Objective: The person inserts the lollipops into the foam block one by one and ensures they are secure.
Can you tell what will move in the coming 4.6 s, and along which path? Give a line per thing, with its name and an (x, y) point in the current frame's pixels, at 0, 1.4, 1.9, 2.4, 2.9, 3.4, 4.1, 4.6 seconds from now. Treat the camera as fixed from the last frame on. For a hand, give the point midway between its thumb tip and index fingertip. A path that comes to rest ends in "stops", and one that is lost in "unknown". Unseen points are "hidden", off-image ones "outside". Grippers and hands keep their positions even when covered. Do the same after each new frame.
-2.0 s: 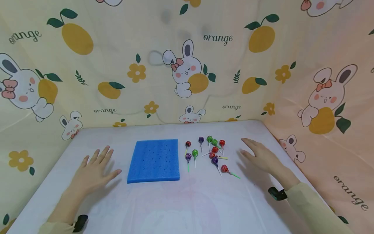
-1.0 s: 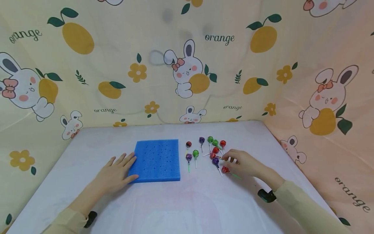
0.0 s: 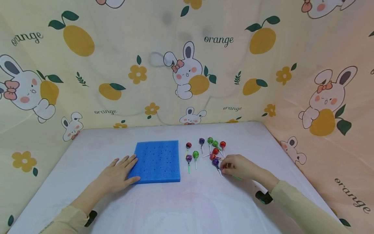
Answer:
red lollipop with green stick: (225, 168) (206, 152) (184, 146) (167, 142) (154, 141) (148, 139) (146, 140) (144, 140)
right hand: (224, 170) (206, 153) (186, 145) (170, 142) (157, 140) (152, 139) (148, 140) (147, 140)

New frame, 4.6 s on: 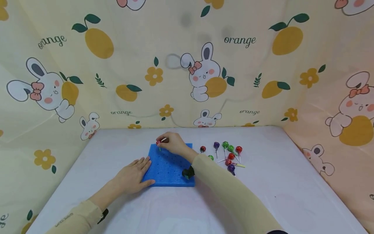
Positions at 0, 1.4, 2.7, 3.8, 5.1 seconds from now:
right hand: (161, 142) (171, 140) (206, 143) (205, 147) (204, 145)

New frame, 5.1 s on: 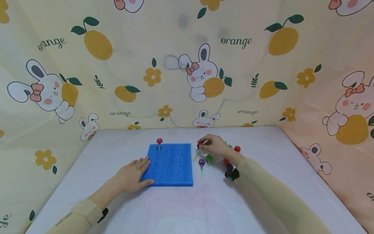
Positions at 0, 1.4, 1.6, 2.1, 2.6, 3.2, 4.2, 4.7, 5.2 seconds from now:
dark red lollipop with yellow stick: (199, 146) (182, 139) (179, 139) (173, 139) (169, 140) (167, 140) stops
right hand: (202, 145) (184, 138) (182, 138) (176, 137) (171, 138) (170, 138) stops

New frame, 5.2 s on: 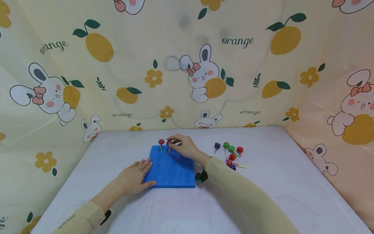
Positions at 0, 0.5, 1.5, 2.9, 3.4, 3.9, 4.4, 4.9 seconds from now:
purple lollipop with green stick: (204, 164) (204, 164) (204, 164) (203, 164) (203, 164) (203, 165) (202, 163) (199, 158)
right hand: (172, 142) (177, 140) (199, 151) (205, 164) (205, 164) (205, 163) (204, 162) (201, 157)

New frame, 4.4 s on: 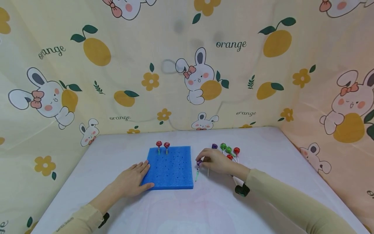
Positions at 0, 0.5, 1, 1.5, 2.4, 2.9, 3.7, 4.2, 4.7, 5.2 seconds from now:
purple lollipop with green stick: (199, 164) (196, 158) (191, 153) (188, 147) (180, 141) (179, 142) stops
right hand: (201, 162) (198, 158) (194, 151) (190, 145) (183, 141) (181, 142) (181, 143) (181, 143) (185, 142) (198, 143)

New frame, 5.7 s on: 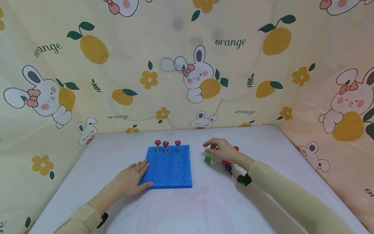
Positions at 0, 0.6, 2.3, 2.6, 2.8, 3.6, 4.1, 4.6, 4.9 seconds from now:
green lollipop with white stick: (207, 160) (207, 160) (205, 154) (202, 151) (200, 150) (185, 149) (175, 148) (168, 148) (164, 147)
right hand: (208, 148) (211, 156) (208, 153) (204, 150) (201, 149) (186, 147) (178, 145) (170, 145) (167, 144)

